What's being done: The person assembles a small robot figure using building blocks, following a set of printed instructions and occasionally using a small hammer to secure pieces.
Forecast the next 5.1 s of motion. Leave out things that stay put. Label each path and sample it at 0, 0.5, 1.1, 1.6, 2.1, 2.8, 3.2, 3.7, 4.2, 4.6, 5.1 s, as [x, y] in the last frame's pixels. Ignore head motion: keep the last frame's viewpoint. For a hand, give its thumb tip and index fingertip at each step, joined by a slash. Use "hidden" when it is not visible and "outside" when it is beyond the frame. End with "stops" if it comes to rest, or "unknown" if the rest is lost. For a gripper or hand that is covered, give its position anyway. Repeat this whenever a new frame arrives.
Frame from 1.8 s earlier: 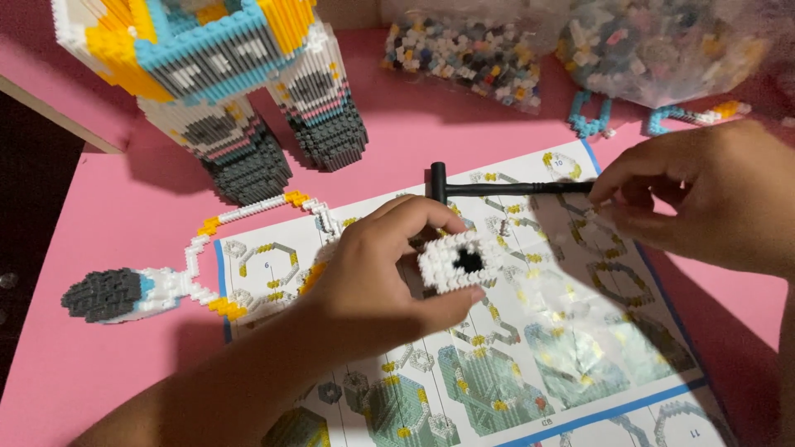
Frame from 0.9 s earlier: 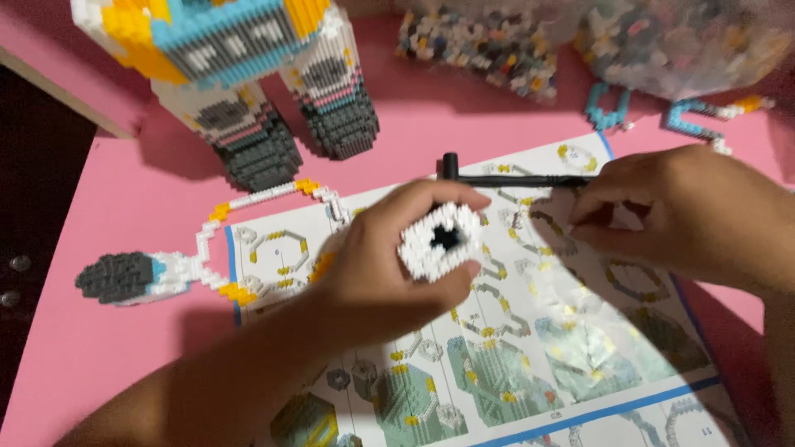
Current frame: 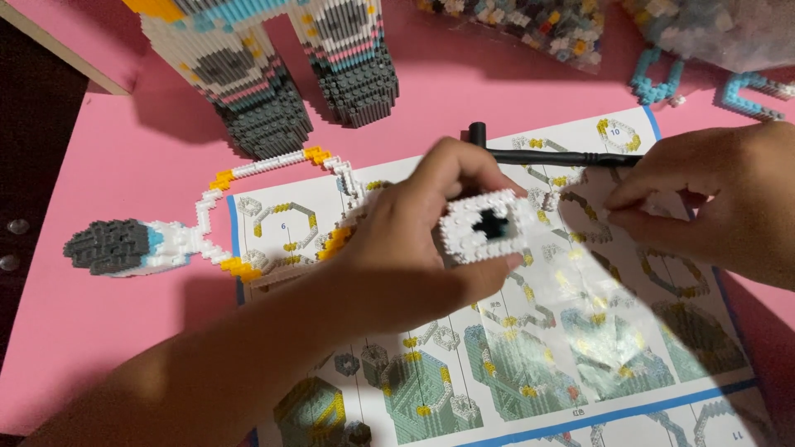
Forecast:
hollow white block arm piece with blue and grey end: [483, 228] [508, 270] [509, 276] [501, 267] [505, 250] [507, 216] [505, 217] [506, 218] [506, 225] [507, 230] [506, 232]
left hand: [506, 278]/[500, 208] [519, 313]/[529, 252] [512, 318]/[520, 256] [499, 301]/[514, 250] [520, 289]/[524, 226] [519, 251]/[521, 187] [516, 252]/[521, 190] [516, 255]/[523, 192] [514, 262]/[523, 197] [515, 266]/[526, 202] [516, 269]/[528, 205]
right hand: [614, 210]/[614, 211] [614, 219]/[617, 226] [588, 250]/[585, 211] [543, 273]/[541, 243] [597, 190]/[598, 190] [581, 221]/[595, 211] [586, 221]/[592, 210] [588, 223]/[591, 211] stops

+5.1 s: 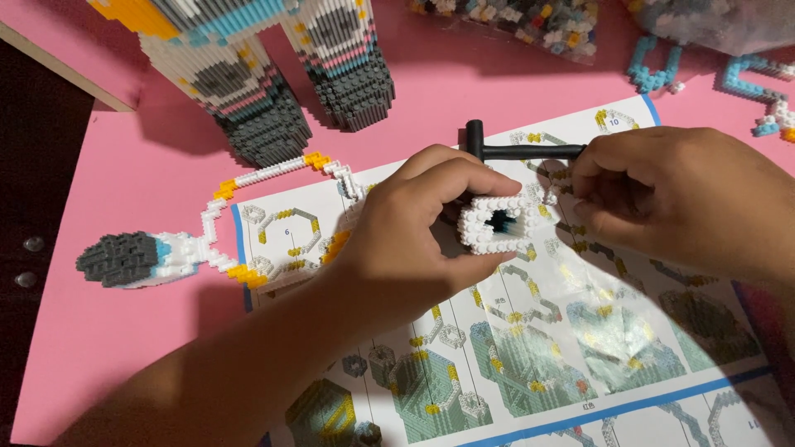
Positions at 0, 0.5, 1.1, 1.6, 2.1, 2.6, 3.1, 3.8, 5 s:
hollow white block arm piece with blue and grey end: [494, 223] [494, 223] [494, 223] [495, 222] [493, 229] [493, 229] [492, 230] [496, 241] [535, 246]
tiny white building block: [550, 197] [550, 197] [550, 197] [550, 197] [556, 210] [541, 223] [531, 236] [527, 229] hidden
left hand: [506, 260]/[514, 195] [506, 258]/[513, 194] [505, 259]/[513, 194] [503, 260]/[511, 194] [504, 263]/[513, 201] [502, 264]/[514, 202] [492, 264]/[513, 201] [494, 276]/[516, 211] [535, 298]/[513, 231]
right hand: [585, 214]/[587, 203] [581, 214]/[585, 205] [582, 215]/[586, 203] [582, 197]/[583, 195] [572, 226]/[554, 206] [561, 234]/[550, 222] [538, 248]/[537, 238] [537, 250]/[532, 229] [569, 263]/[558, 232]

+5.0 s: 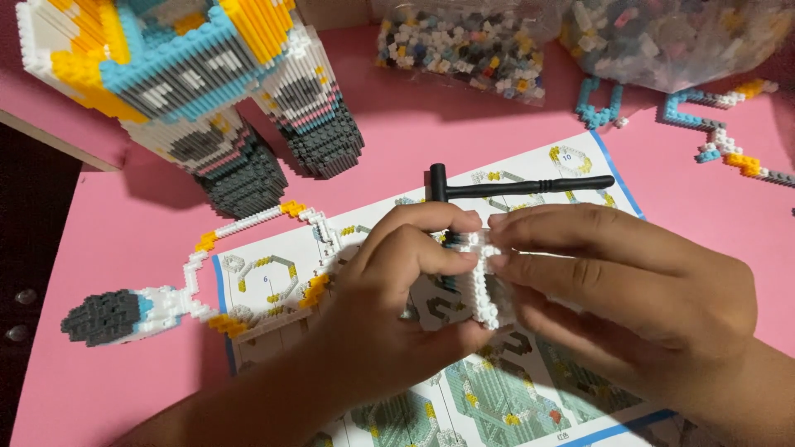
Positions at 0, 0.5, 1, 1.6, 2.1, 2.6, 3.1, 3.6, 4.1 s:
left hand: [486, 323]/[460, 263] [491, 326]/[467, 271] [487, 321]/[466, 272] [483, 323]/[470, 278] [482, 316]/[469, 277] [474, 311]/[473, 283] [482, 315]/[469, 277] [489, 319]/[468, 283] [490, 322]/[470, 280]
right hand: [508, 290]/[496, 262] [505, 295]/[498, 266] [510, 299]/[506, 272] [515, 309]/[507, 274] [508, 307]/[506, 278] [506, 305]/[514, 275] [517, 312]/[510, 276] [540, 336]/[507, 270] [523, 337]/[501, 280]

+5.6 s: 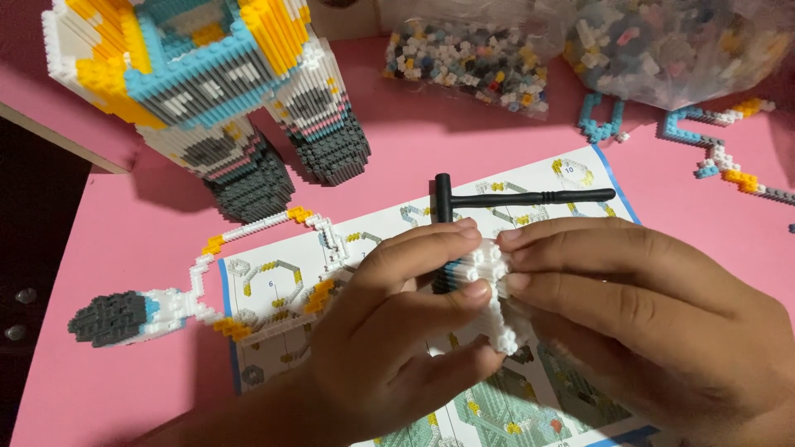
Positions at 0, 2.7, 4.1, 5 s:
hollow white block arm piece with blue and grey end: [484, 286] [486, 295] [485, 298] [501, 302]
left hand: [495, 347]/[478, 300] [497, 350]/[490, 307] [505, 354]/[493, 307] [514, 377]/[501, 278]
right hand: [521, 320]/[508, 282] [531, 341]/[518, 306] [539, 359]/[504, 289] [522, 335]/[506, 212]

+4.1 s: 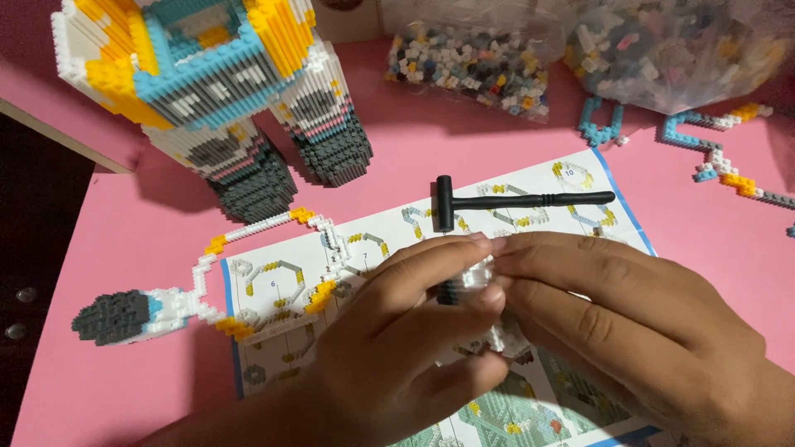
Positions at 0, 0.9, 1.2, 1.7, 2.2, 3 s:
hollow white block arm piece with blue and grey end: [482, 296] [497, 299] [507, 346] [509, 353] [509, 350] [465, 284]
left hand: [501, 350]/[489, 304] [510, 372]/[497, 274] [502, 427]/[512, 329] [506, 399]/[512, 331] [515, 401]/[508, 328] [465, 326]/[473, 226]
right hand: [534, 355]/[500, 287] [517, 331]/[503, 211] [518, 393]/[449, 251] [525, 384]/[458, 282] [515, 373]/[460, 276] [540, 219]/[532, 156]

